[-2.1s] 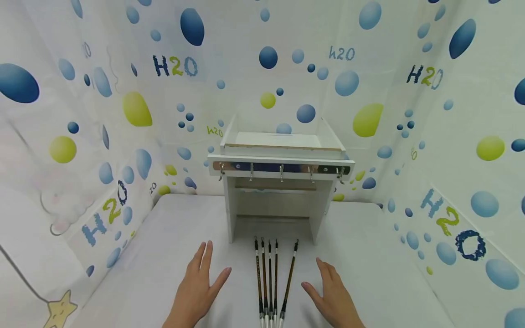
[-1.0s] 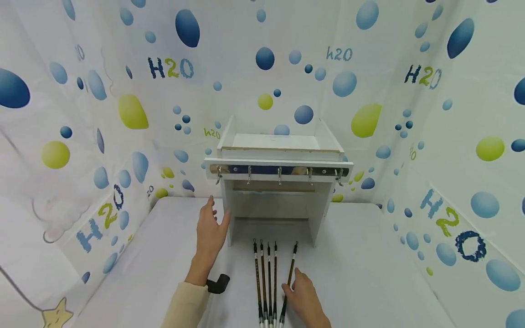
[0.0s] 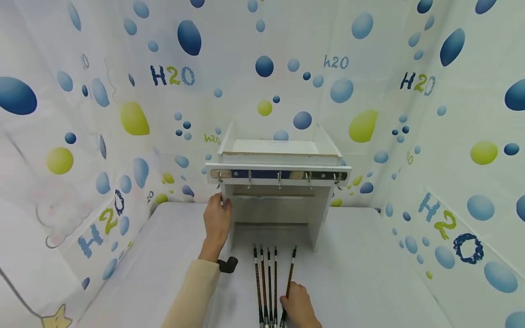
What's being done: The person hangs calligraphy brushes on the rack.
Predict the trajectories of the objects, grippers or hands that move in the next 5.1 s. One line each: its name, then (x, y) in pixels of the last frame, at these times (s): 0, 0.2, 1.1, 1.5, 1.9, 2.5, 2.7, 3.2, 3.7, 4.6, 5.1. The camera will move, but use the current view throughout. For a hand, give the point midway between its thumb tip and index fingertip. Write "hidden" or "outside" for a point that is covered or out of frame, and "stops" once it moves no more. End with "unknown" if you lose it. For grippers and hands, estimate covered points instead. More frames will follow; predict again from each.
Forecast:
brown-handled calligraphy brush: (289, 289) (289, 289) (296, 273) (303, 264) (319, 252) (331, 243) stops
right hand: (279, 295) (279, 296) (288, 277) (296, 269) (311, 258) (322, 251) (322, 250) (323, 247) (325, 247) (323, 251) (323, 251)

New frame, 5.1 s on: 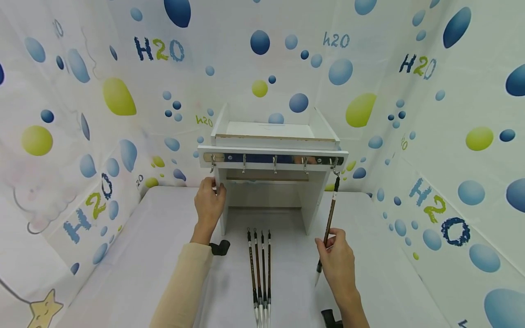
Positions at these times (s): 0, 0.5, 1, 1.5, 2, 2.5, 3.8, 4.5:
brown-handled calligraphy brush: (328, 229) (327, 228) (325, 224) (325, 219) (324, 216) stops
right hand: (317, 237) (316, 236) (313, 233) (311, 227) (309, 224) (312, 222) (275, 259) (266, 269)

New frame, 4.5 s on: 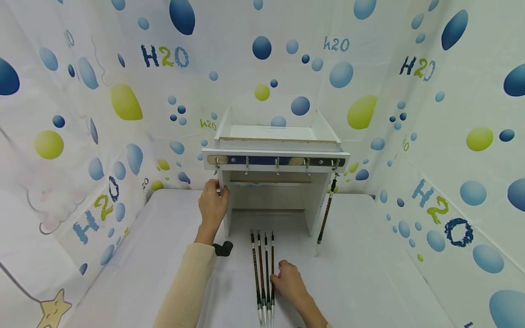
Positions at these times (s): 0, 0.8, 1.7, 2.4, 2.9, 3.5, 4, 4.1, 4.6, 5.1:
brown-handled calligraphy brush: (272, 276) (271, 276) (274, 268) (285, 246) (291, 236) (299, 227) (303, 226) (303, 226) (303, 224) (303, 221)
right hand: (269, 270) (265, 274) (267, 268) (277, 248) (283, 238) (291, 233) (294, 232) (294, 232) (296, 230) (295, 227)

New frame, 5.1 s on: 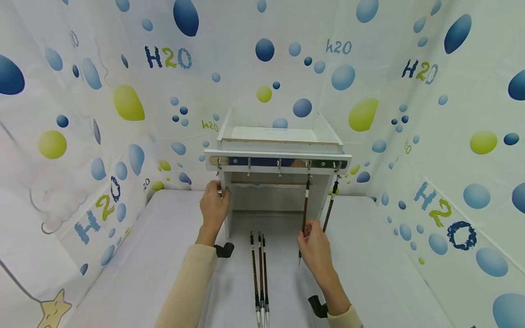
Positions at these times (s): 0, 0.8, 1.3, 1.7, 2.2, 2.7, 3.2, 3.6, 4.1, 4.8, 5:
brown-handled calligraphy brush: (304, 222) (302, 215) (302, 211) stops
left hand: (218, 187) (218, 187) (218, 187) (218, 187) (219, 187) (219, 187) (218, 187) (218, 187) (218, 187) (218, 188) (218, 198)
right hand: (296, 228) (294, 223) (294, 218) (293, 216) (297, 207) (307, 188) (331, 161) (336, 158) stops

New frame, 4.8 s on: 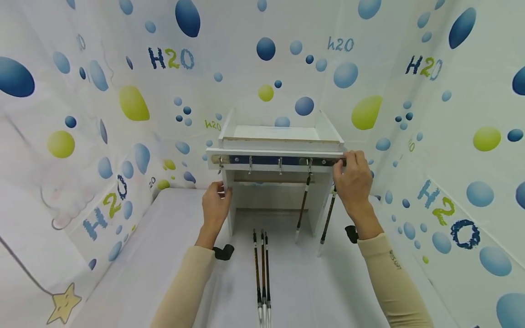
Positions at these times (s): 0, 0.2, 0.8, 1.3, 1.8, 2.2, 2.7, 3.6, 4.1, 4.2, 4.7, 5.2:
brown-handled calligraphy brush: (258, 274) (258, 274) (258, 274) (258, 273) (259, 274) (257, 273) (256, 265) (266, 241) (271, 238) (273, 237) (273, 235) (275, 231)
left hand: (221, 186) (220, 196) (243, 246) (250, 261) (252, 262) (251, 265) (251, 250) (261, 227) (269, 223) (270, 221) stops

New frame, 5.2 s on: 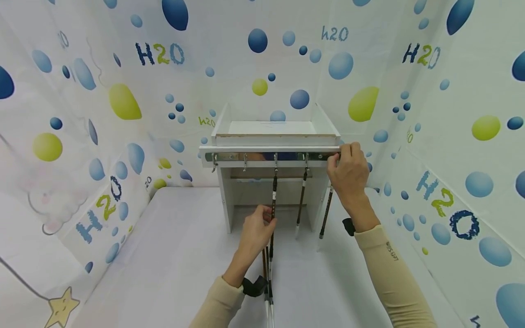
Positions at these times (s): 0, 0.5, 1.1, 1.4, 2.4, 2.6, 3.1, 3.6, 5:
brown-handled calligraphy brush: (272, 229) (274, 220) (274, 213) (274, 209) stops
left hand: (268, 216) (269, 212) (269, 210) (269, 208) (258, 220) (254, 228) (251, 243) (255, 252) (255, 260)

